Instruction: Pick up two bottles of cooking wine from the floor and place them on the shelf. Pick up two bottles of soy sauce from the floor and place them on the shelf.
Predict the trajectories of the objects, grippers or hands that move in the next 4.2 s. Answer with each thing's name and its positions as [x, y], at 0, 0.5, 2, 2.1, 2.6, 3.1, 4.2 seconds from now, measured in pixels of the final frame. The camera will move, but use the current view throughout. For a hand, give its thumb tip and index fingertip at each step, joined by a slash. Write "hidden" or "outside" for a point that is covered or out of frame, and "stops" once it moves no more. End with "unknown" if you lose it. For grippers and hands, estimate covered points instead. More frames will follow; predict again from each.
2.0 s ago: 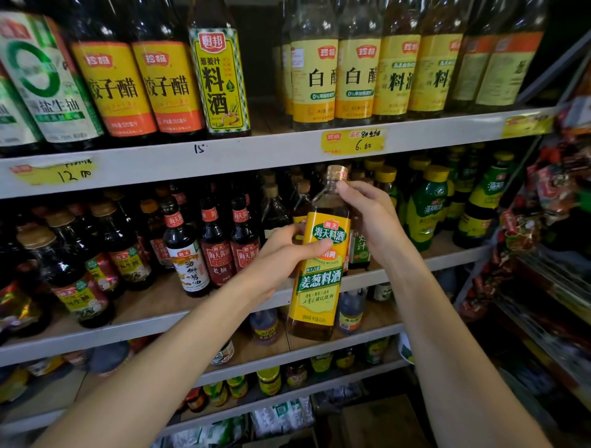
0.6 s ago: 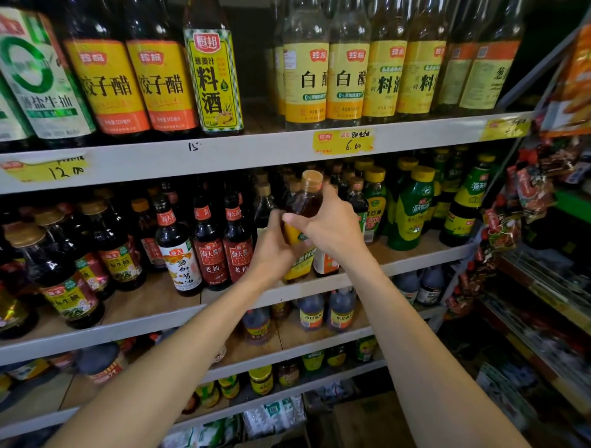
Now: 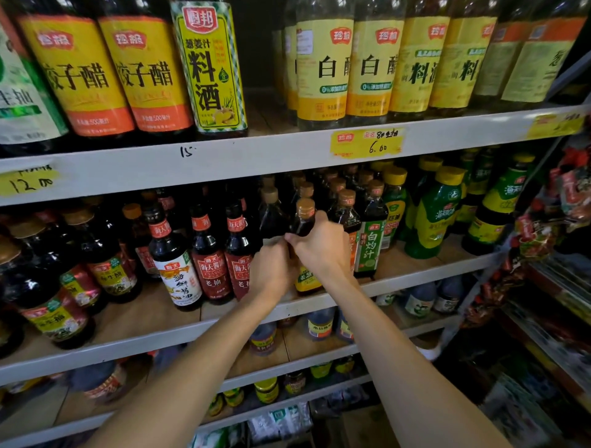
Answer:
left hand: [292, 256]/[288, 247] [301, 252]/[290, 259] outside outside outside outside outside
right hand: [285, 231]/[310, 224] [296, 221]/[316, 216] outside outside outside outside outside

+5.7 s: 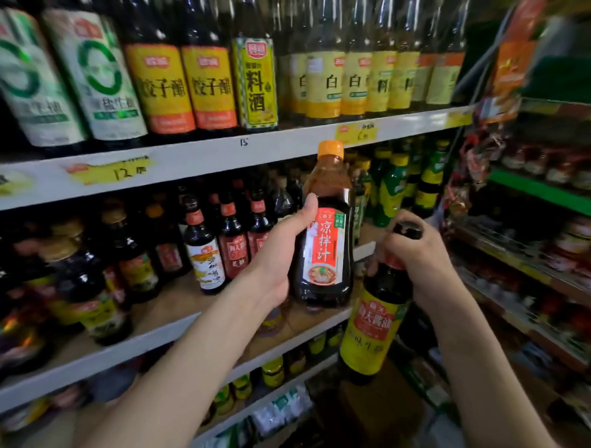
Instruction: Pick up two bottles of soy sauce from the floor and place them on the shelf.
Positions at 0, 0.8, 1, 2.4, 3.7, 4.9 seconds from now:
orange-capped sauce bottle with red-white label: [326, 231] [284, 266] [270, 272] [168, 265] [169, 250] [169, 250]
slim black-capped soy sauce bottle with yellow-red label: [379, 309] [343, 306] [329, 311] [229, 291] [234, 278] [209, 290]
left hand: [324, 205]/[341, 231] [268, 235]/[295, 254] [258, 245]/[279, 261] [159, 272]/[150, 241] [191, 251]/[193, 256] [190, 258]/[225, 273]
right hand: [374, 243]/[383, 242] [307, 235]/[324, 236] [292, 242]/[308, 242] [198, 236]/[212, 241] [212, 227]/[223, 223] [184, 211]/[189, 217]

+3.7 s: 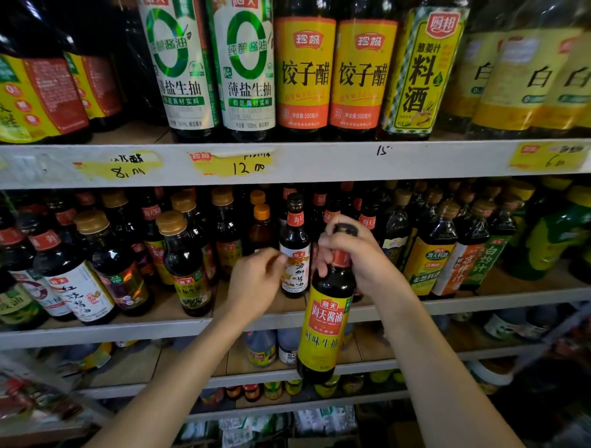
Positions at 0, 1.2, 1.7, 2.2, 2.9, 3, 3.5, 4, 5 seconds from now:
slim black-capped soy sauce bottle with yellow-red label: [327, 309] [297, 316] [197, 362] [114, 402] [76, 406] [81, 389] [129, 345] [161, 323] [170, 322]
left hand: [286, 257]/[286, 261] [287, 276]/[317, 298] [183, 322]/[221, 337] [110, 341]/[155, 373] [72, 355]/[113, 373] [70, 352]/[122, 347] [131, 235]/[136, 194] [143, 212]/[144, 184] [154, 209]/[133, 196]
right hand: [316, 243]/[330, 242] [292, 219]/[295, 227] [183, 277]/[186, 280] [114, 306]/[127, 300] [93, 309]/[111, 309] [99, 300]/[115, 306] [122, 287]/[125, 275] [138, 272]/[145, 266] [148, 277]/[157, 266]

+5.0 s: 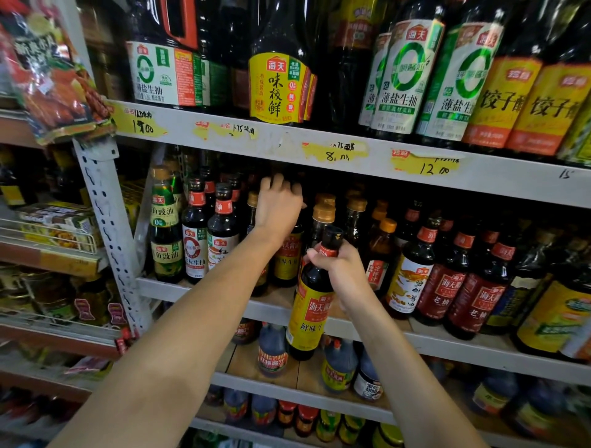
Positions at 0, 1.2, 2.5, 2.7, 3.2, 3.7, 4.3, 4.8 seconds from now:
slim black-capped soy sauce bottle with yellow-red label: [313, 297] [284, 244] [285, 249] [285, 258] stops
left hand: [302, 203]/[288, 189] [273, 275]/[270, 240] [283, 284]/[283, 288] [344, 306]/[342, 313] outside outside outside outside
right hand: [307, 251]/[310, 245] [272, 202]/[281, 198] [300, 243]/[307, 222] [372, 309]/[367, 298] outside outside outside outside

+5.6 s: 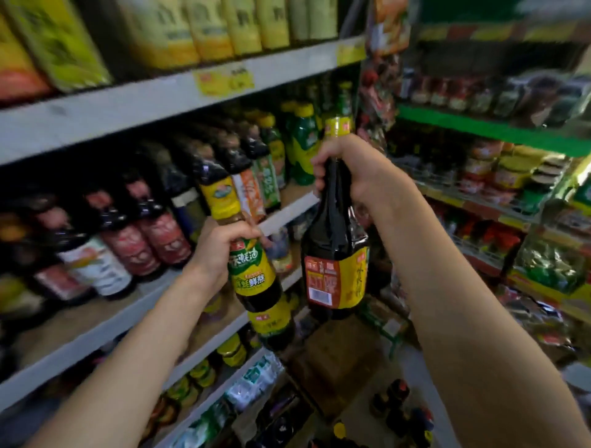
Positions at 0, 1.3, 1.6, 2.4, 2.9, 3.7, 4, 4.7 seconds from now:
wide long-necked soy sauce bottle with yellow label: [335, 236] outside hidden hidden outside outside hidden hidden

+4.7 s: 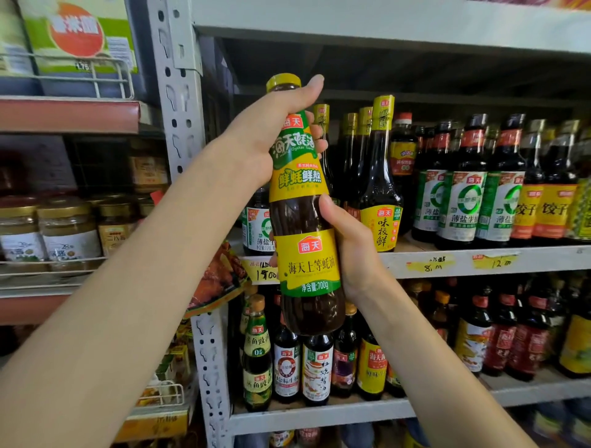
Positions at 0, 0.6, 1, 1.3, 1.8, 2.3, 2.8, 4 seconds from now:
yellow-capped oyster sauce bottle with green-yellow label: [303, 211] [348, 235] [578, 344] outside outside outside outside outside
left hand: [329, 89]/[316, 118] [374, 117]/[365, 139] outside outside outside outside outside outside
right hand: [314, 200]/[282, 204] [361, 219]/[306, 236] outside/[534, 321] outside outside outside outside outside

